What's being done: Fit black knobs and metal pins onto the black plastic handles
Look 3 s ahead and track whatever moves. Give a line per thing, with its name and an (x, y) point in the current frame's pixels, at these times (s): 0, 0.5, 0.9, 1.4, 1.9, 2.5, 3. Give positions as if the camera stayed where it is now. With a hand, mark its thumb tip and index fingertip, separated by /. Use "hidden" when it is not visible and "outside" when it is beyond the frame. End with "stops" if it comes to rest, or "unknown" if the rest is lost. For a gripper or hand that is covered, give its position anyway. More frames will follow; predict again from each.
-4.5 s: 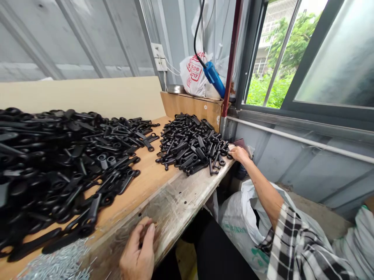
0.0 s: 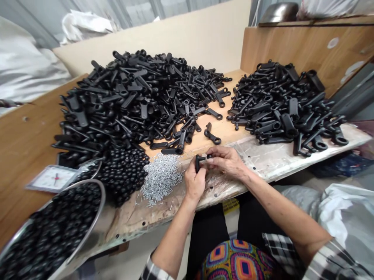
black plastic handle: (198, 163) (199, 163) (200, 164) (204, 163) (207, 163) (223, 168) hidden
small black knob: (209, 156) (206, 159) (206, 159) (208, 160) (211, 160) (228, 169) hidden
left hand: (203, 167)/(202, 159) (204, 166)/(203, 158) (205, 166)/(204, 158) (206, 167)/(202, 155) (207, 168)/(203, 154) (218, 175)/(221, 165) unknown
right hand: (209, 161)/(207, 156) (209, 160)/(203, 157) (208, 159)/(204, 157) (211, 157)/(208, 160) (212, 157)/(210, 159) (235, 146)/(230, 145) (211, 154)/(205, 144)

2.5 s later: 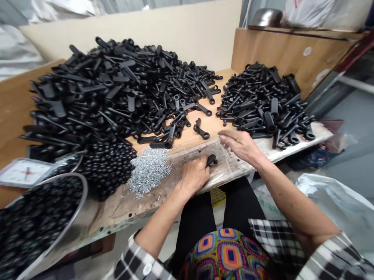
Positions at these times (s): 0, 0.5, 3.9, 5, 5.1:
black plastic handle: (202, 133) (202, 133) (200, 136) (177, 173) (178, 172)
right hand: (220, 138)/(216, 138) (198, 145)/(193, 138) (200, 141)/(206, 139) (125, 171)/(127, 170) (113, 171)/(114, 170)

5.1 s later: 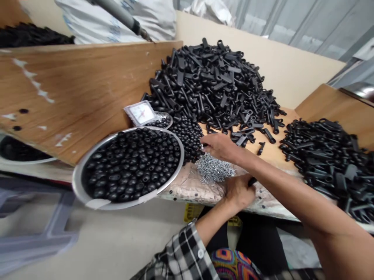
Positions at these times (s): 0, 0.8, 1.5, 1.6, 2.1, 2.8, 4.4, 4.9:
black plastic handle: (252, 181) (285, 223) (292, 227) (292, 227) (284, 218) hidden outside hidden
small black knob: (203, 144) (314, 234) (316, 235) (316, 235) (305, 227) hidden hidden hidden
left hand: (251, 185)/(255, 185) (291, 231)/(292, 221) (298, 234)/(298, 231) (297, 233)/(297, 227) (284, 223)/(282, 210) (283, 202)/(277, 199) unknown
right hand: (207, 149)/(204, 148) (311, 241)/(308, 232) (322, 242)/(316, 233) (322, 241)/(315, 232) (311, 229)/(302, 225) (303, 179)/(289, 169) outside outside

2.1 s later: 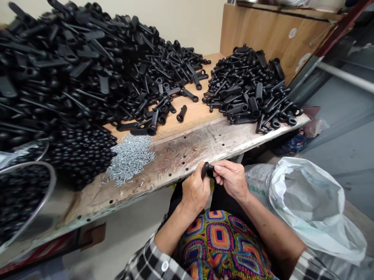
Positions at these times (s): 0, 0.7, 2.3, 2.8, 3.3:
black plastic handle: (205, 170) hidden (285, 93) hidden hidden
left hand: (203, 174)/(204, 163) (203, 155)/(204, 155) unknown
right hand: (215, 168)/(211, 168) (193, 129)/(186, 125) (284, 101)/(283, 100) (293, 92)/(287, 93) (179, 118)/(179, 118)

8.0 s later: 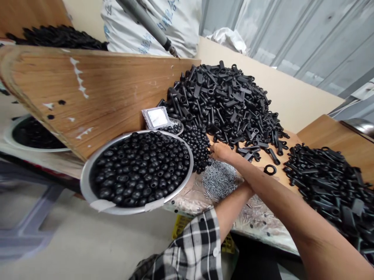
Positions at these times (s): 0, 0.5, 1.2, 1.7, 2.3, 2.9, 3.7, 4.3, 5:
black plastic handle: hidden hidden (270, 171) (263, 178) (267, 178) (264, 178) (271, 174) (331, 212) outside
small black knob: hidden (287, 159) (288, 178) (283, 175) (285, 174) (285, 175) hidden hidden hidden
right hand: (211, 156)/(211, 154) (286, 162)/(281, 158) (289, 182)/(284, 175) (284, 179)/(280, 173) (289, 178)/(282, 172) (290, 176)/(281, 175) (279, 177)/(275, 178) (281, 192)/(283, 178) outside

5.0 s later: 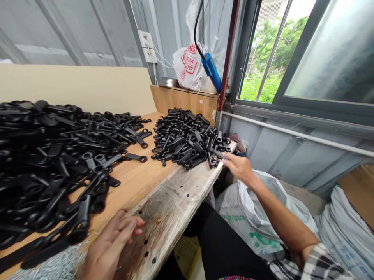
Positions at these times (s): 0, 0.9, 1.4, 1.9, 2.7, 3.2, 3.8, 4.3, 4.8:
black plastic handle: (44, 252) (44, 252) (44, 252) (41, 259) (1, 273) (37, 252) (69, 232) (91, 222) (104, 221)
small black knob: hidden hidden hidden hidden hidden hidden (33, 237) (111, 207) (120, 199)
left hand: (132, 223)/(128, 210) (123, 220)/(122, 214) unknown
right hand: (223, 162)/(220, 160) (225, 141)/(223, 142) (121, 250)/(124, 246) (77, 237)/(81, 231) outside/(37, 279) outside (33, 249)/(37, 235) (114, 213)/(109, 209) (119, 199)/(120, 197)

